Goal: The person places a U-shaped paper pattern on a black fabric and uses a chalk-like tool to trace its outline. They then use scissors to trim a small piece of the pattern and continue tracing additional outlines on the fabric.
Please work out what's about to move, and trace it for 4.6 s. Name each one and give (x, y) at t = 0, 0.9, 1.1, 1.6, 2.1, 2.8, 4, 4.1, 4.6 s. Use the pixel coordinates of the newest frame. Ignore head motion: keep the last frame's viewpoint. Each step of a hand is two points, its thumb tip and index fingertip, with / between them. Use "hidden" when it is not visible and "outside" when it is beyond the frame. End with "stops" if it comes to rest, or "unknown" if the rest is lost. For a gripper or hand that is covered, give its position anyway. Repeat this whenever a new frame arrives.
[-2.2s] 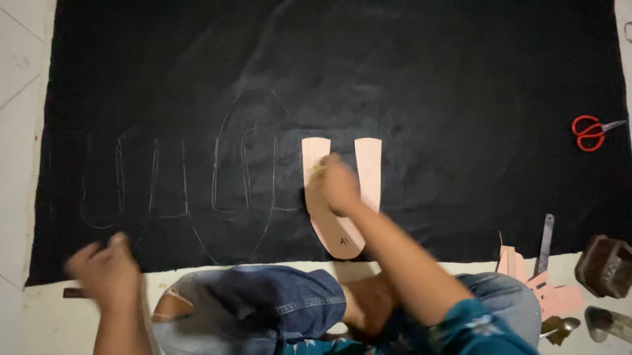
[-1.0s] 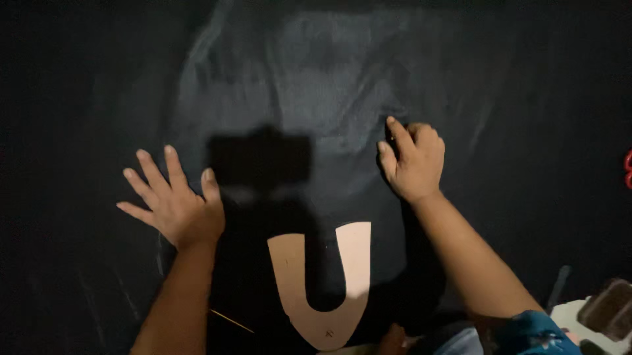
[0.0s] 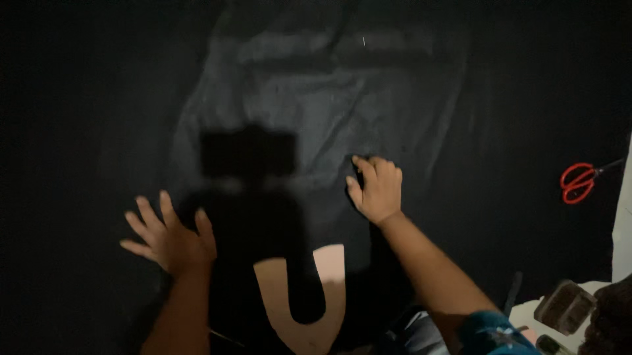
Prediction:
pink U-shaped paper pattern: (308, 332) outside outside (362, 300) (341, 294) (328, 244) (326, 261) stops
thin yellow marking pen: hidden hidden hidden hidden (391, 264) (384, 246) (379, 248) stops
left hand: (200, 210)/(162, 193) (256, 289)/(233, 265) (258, 301)/(243, 281) (273, 272)/(269, 258) (303, 279)/(288, 250) (296, 292)/(286, 268) (288, 291)/(289, 271) (285, 291)/(289, 271) (275, 296)/(289, 270)
right hand: (349, 176)/(355, 157) (348, 257)/(347, 253) (370, 252)/(363, 250) (390, 276)/(390, 255) (373, 270)/(375, 261) (369, 252)/(371, 249) (366, 258)/(368, 250) stops

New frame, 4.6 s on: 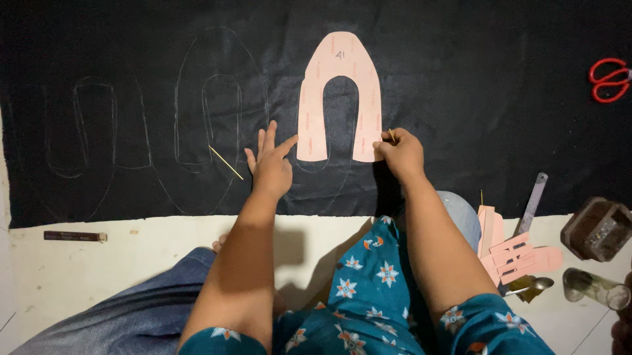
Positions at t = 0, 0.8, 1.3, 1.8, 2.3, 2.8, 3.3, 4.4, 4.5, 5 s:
left hand: (280, 164)/(298, 139) (297, 162)/(298, 140) (296, 162)/(299, 141) (297, 163)/(299, 142) (296, 162)/(299, 141) (286, 161)/(300, 142) (293, 162)/(300, 143) (300, 164)/(299, 142) stops

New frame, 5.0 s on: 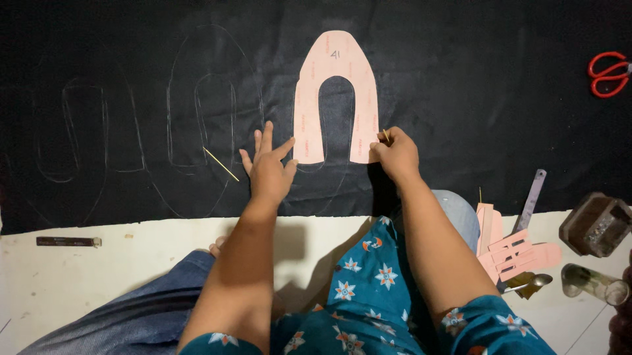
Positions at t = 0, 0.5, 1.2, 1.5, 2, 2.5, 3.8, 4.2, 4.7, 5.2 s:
thin yellow marking pen: (385, 135) (387, 136) (300, 160) (299, 161) hidden hidden (321, 46) (330, 39) (347, 37) (344, 39)
left hand: (296, 164)/(295, 142) (311, 147)/(310, 131) (349, 169)/(343, 140) (347, 170)/(338, 145) (351, 175)/(345, 148) (341, 159)/(334, 133) (324, 127)/(313, 86) (318, 139)/(349, 98) (316, 133)/(356, 101) (314, 131)/(355, 98)
right hand: (373, 143)/(380, 140) (376, 145)/(383, 142) (301, 157)/(298, 157) (300, 161)/(295, 161) (302, 168)/(298, 163) (303, 139)/(298, 129) (316, 39)/(321, 38) (330, 33)/(334, 32) (345, 36)/(348, 34) (343, 37)/(345, 36)

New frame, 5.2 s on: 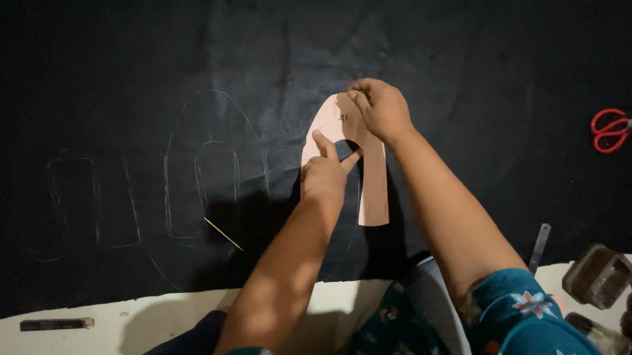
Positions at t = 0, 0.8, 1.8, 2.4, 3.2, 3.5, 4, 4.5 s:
thin yellow marking pen: (351, 92) (387, 144) (390, 212) (389, 196) (389, 181) (404, 209) (389, 199) (388, 210)
left hand: (318, 179)/(360, 145) (312, 179)/(357, 145) (315, 177)/(358, 148) (313, 173)/(356, 144) (316, 173)/(357, 147) (319, 186)/(347, 156) (320, 204)/(357, 186) (323, 205)/(357, 188)
right hand: (350, 91)/(351, 88) (387, 144)/(389, 142) (394, 221)/(389, 214) (392, 201)/(390, 196) (390, 186)/(388, 183) (409, 215)/(403, 207) (396, 206)/(390, 197) (394, 217)/(388, 210)

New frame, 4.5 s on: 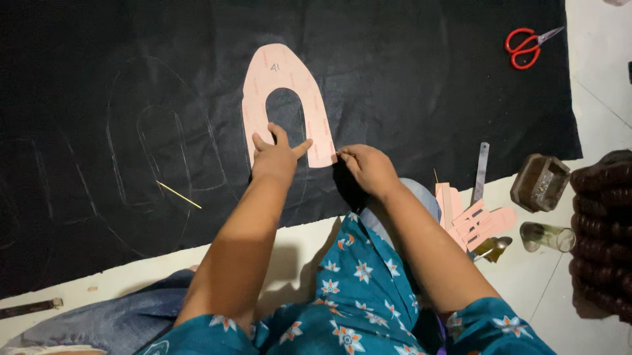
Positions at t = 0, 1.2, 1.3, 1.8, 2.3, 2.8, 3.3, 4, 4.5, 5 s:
thin yellow marking pen: (341, 153) (336, 161) (331, 164) (320, 168) (323, 168) (338, 163) (331, 165) (311, 164) stops
left hand: (280, 161)/(311, 141) (274, 165)/(308, 141) (275, 168)/(308, 142) (274, 170)/(308, 143) (277, 170)/(308, 142) (274, 170)/(308, 142) (276, 166)/(307, 142) (260, 152)/(257, 129) (261, 154)/(258, 128) (266, 159)/(264, 138)
right hand: (346, 158)/(341, 153) (339, 165)/(336, 160) (334, 167)/(331, 164) (326, 173)/(320, 168) (328, 173)/(320, 169) (345, 165)/(343, 161) (337, 169)/(335, 164) (322, 169)/(315, 163) (321, 172)/(316, 168) (321, 165)/(318, 161)

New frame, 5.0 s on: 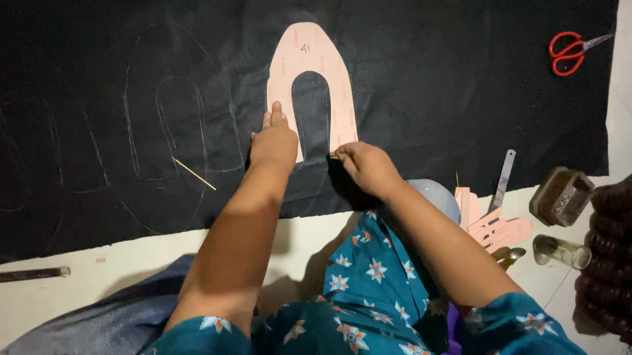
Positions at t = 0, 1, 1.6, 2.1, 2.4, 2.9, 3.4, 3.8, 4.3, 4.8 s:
thin yellow marking pen: (335, 154) (337, 139) (337, 90) (337, 108) (321, 72) (319, 69) (300, 78) (306, 72) (301, 114) (306, 141)
left hand: (286, 142)/(285, 120) (280, 152)/(284, 121) (277, 147)/(283, 121) (279, 148)/(284, 122) (276, 151)/(284, 121) (278, 150)/(286, 122) (279, 148)/(286, 121) (275, 149)/(285, 121) (286, 142)/(290, 120) (293, 144)/(288, 122)
right hand: (342, 155)/(339, 150) (339, 143)/(342, 140) (335, 91)/(337, 89) (334, 108)/(339, 107) (321, 68)/(323, 65) (318, 65)/(320, 62) (302, 75)/(301, 72) (310, 67)/(306, 67) (301, 113)/(302, 110) (308, 141)/(307, 140)

